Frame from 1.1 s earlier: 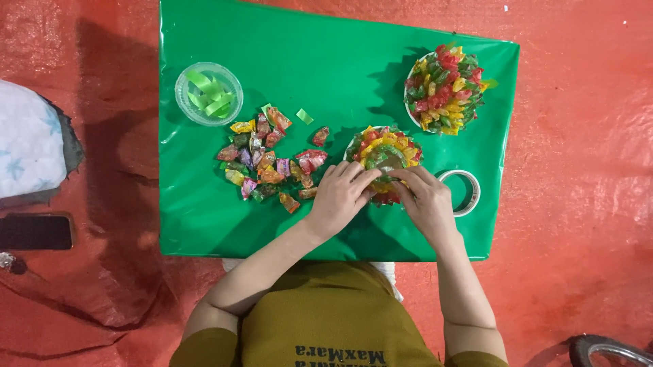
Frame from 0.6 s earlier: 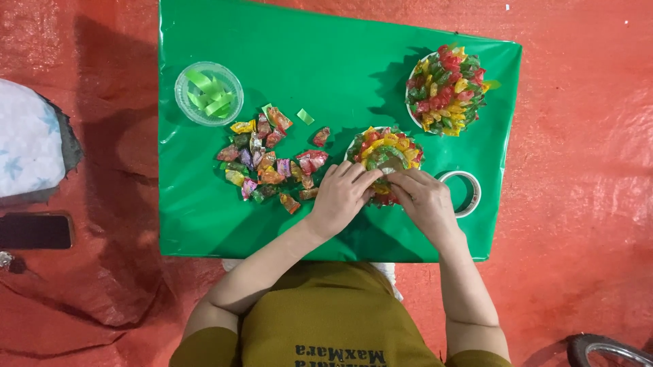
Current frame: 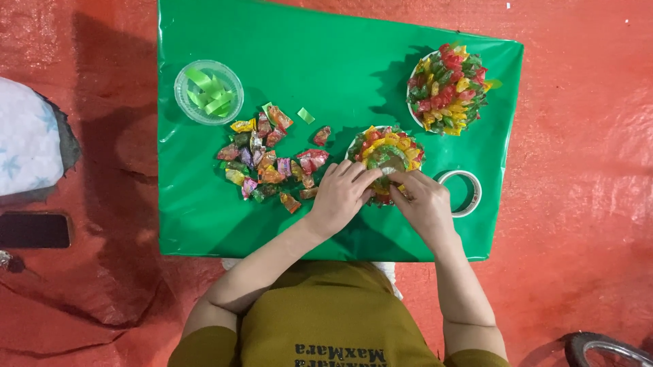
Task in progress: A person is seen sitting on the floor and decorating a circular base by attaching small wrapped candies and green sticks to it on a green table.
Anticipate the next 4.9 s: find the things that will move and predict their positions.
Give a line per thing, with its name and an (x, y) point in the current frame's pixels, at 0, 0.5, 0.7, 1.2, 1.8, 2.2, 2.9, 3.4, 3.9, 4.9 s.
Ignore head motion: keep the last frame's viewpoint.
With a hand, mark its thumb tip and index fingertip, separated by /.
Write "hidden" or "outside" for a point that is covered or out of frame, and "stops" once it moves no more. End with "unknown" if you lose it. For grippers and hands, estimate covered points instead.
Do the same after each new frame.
left hand: (374, 189)/(381, 173) (372, 188)/(381, 172) (374, 188)/(380, 172) (376, 187)/(383, 171) (378, 187)/(379, 175) (377, 186)/(377, 174) (379, 186)/(376, 174) (368, 190)/(365, 173) (319, 238)/(309, 242) (219, 185)/(225, 174)
right hand: (389, 186)/(387, 177) (391, 187)/(387, 176) (394, 190)/(392, 160) (395, 189)/(391, 187) (394, 187)/(391, 189) (390, 188)/(404, 190) (390, 184)/(390, 169) (438, 188)/(443, 175) (381, 213)/(381, 208) (288, 201)/(285, 188)

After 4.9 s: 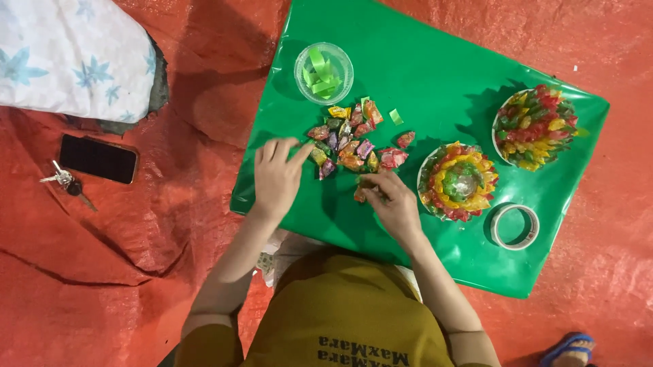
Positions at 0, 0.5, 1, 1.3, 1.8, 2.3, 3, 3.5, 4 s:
green wrapped candy: (322, 148) (323, 145) (358, 178) (381, 200) (411, 227) (492, 200) (481, 194) stops
left hand: (298, 159)/(309, 150) (315, 145)/(317, 138) (340, 163)/(344, 169) (378, 201)/(374, 203) (411, 230)/(405, 222) (458, 215)/(460, 202) (474, 202)/(491, 177) (473, 203)/(486, 174) (478, 208)/(483, 172)
right hand: (360, 190)/(362, 177) (360, 193)/(361, 180) (372, 194)/(371, 181) (388, 201)/(385, 200) (411, 233)/(415, 225) (498, 203)/(502, 199) (485, 201)/(479, 198) (483, 200)/(479, 205) (483, 205)/(484, 189)

